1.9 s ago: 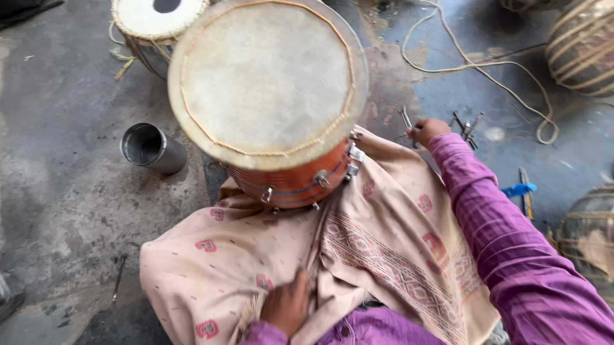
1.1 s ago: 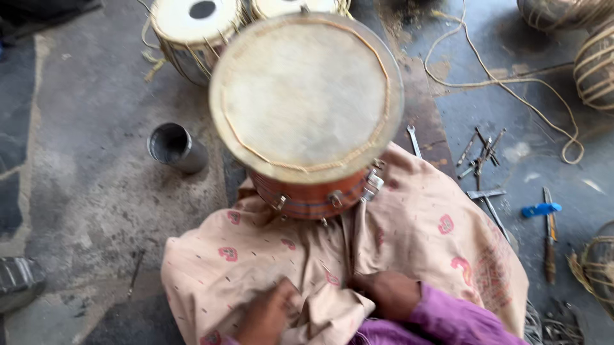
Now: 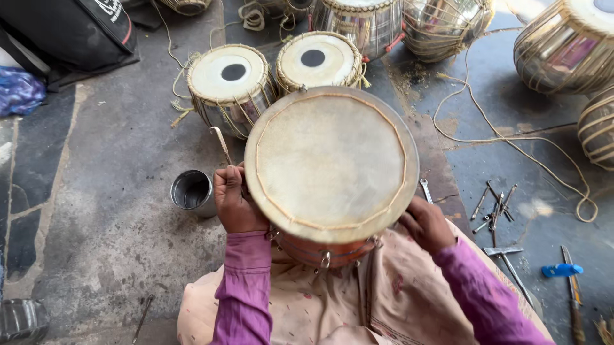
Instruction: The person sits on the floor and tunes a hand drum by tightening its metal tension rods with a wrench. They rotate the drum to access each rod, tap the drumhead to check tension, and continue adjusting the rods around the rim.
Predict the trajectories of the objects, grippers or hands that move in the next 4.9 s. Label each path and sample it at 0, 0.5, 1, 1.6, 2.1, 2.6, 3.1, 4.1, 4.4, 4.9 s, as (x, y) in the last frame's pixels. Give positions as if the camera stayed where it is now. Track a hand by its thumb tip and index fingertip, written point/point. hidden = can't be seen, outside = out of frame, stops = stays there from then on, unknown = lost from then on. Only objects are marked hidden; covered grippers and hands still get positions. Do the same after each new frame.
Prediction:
orange hand drum with skin head: (331, 175) (319, 173) (312, 172) (287, 170) (280, 174) (282, 174) (283, 176) (302, 171) stops
hooked metal tension rod: (224, 149) (228, 120) (234, 86) (352, 232) (383, 219) (357, 215) (352, 214) (371, 211) (369, 213) (368, 216)
left hand: (229, 170)/(240, 173) (214, 117)/(220, 125) (234, 111)/(228, 125) (342, 255)/(332, 254) (314, 232)/(297, 217) (319, 229)/(307, 221) (324, 232)/(308, 223) (339, 228)/(326, 221) stops
right hand: (396, 212)/(394, 201) (410, 136)/(392, 121) (385, 140)/(376, 117) (367, 252)/(364, 241) (384, 220)/(383, 217) (353, 223)/(357, 213) (346, 224)/(355, 214) (360, 221)/(367, 214) stops

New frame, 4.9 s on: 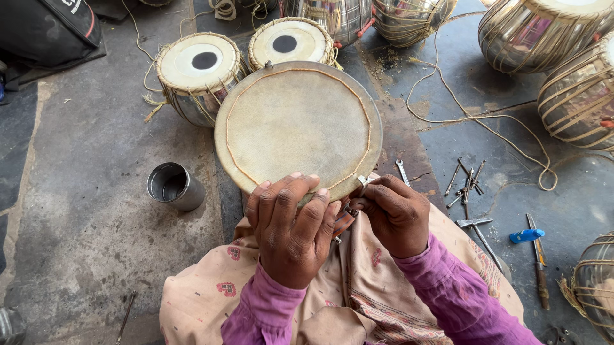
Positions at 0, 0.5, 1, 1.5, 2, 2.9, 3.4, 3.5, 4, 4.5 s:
orange hand drum with skin head: (298, 148) (298, 148) (290, 148) (279, 148) (272, 151) (264, 148) stops
hooked metal tension rod: (359, 190) (350, 188) (342, 186) hidden hidden hidden hidden hidden hidden hidden
left hand: (336, 202)/(324, 196) (351, 203)/(359, 174) (342, 170)/(339, 140) (365, 147)/(366, 112) (357, 154)/(359, 113) (354, 154)/(354, 115) (358, 155)/(357, 116) (358, 155)/(359, 115) (362, 153)/(361, 114) (364, 153)/(363, 114)
right hand: (352, 199)/(359, 190) (349, 202)/(355, 188) (340, 197)/(343, 187) (358, 219)/(354, 210) (333, 224)/(334, 209) (317, 217)/(329, 197) (323, 213)/(335, 189) (315, 217)/(333, 188) (316, 212)/(337, 186) (318, 208)/(332, 204)

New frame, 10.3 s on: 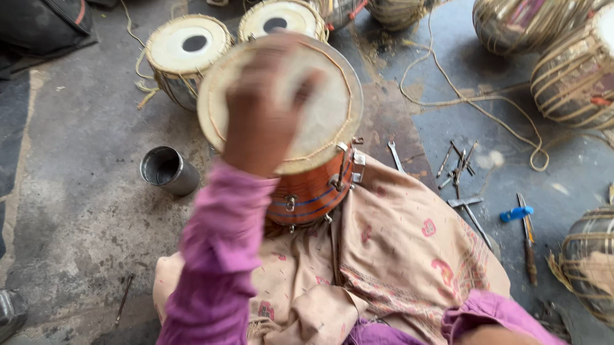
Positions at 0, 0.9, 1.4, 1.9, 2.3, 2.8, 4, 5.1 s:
orange hand drum with skin head: (286, 129) (286, 134) (292, 142) (302, 137) (264, 143) (253, 174) (261, 139) (268, 144)
hooked metal tension rod: (342, 165) (347, 181) (357, 188) (352, 218) (187, 220) (165, 205) hidden hidden
left hand: (326, 72)/(300, 37) (243, 200)/(238, 193) (240, 202)/(235, 198) (214, 179)/(215, 184) (218, 144)/(219, 147) (220, 136)/(219, 134) (317, 130)/(317, 95) (375, 73)/(355, 73)
right hand: (429, 324)/(429, 287) (363, 95)/(356, 89) (332, 84)/(323, 80) (356, 109)/(349, 105) (364, 148)/(363, 143) (332, 220)/(336, 211) (331, 130)/(333, 124) (363, 125)/(360, 117)

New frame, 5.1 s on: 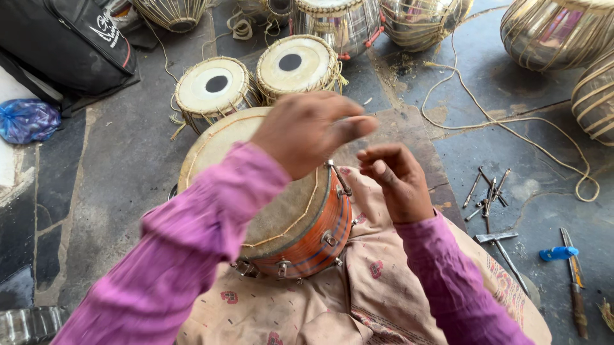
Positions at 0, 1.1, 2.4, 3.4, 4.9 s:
orange hand drum with skin head: (269, 196) (264, 196) (259, 197) (284, 189) (296, 196)
left hand: (369, 128)/(357, 120) (337, 184)/(340, 169) (330, 189)/(334, 170) (143, 119)/(146, 129) (196, 221)/(215, 199)
right hand: (370, 167)/(368, 157) (342, 202)/(349, 189) (338, 200)/(343, 190) (374, 185)/(371, 179) (348, 141)/(341, 145)

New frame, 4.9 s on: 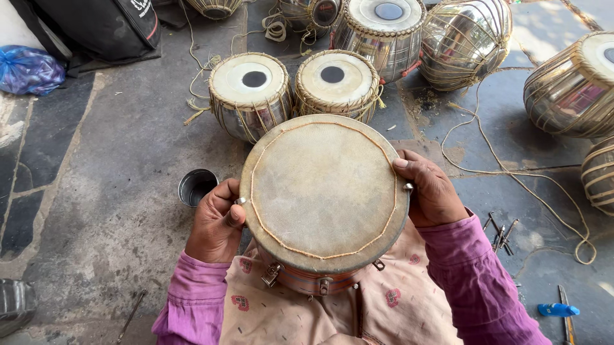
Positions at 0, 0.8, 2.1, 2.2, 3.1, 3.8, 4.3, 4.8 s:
orange hand drum with skin head: (324, 203) (323, 201) (299, 206) (302, 206) (305, 204) (310, 201) (315, 199) (325, 202)
left hand: (236, 211)/(251, 192) (237, 203)/(251, 190) (380, 212)/(371, 189) (380, 212)/(371, 188) (388, 214)/(379, 190) (390, 213)/(379, 188) (397, 212)/(387, 186) (338, 78)/(331, 69)
right hand: (398, 160)/(388, 162) (400, 150)/(383, 152) (367, 225)/(372, 216) (371, 229)/(375, 214) (377, 229)/(380, 210) (374, 225)/(381, 204) (379, 220)/(381, 202) (395, 252)/(392, 236)

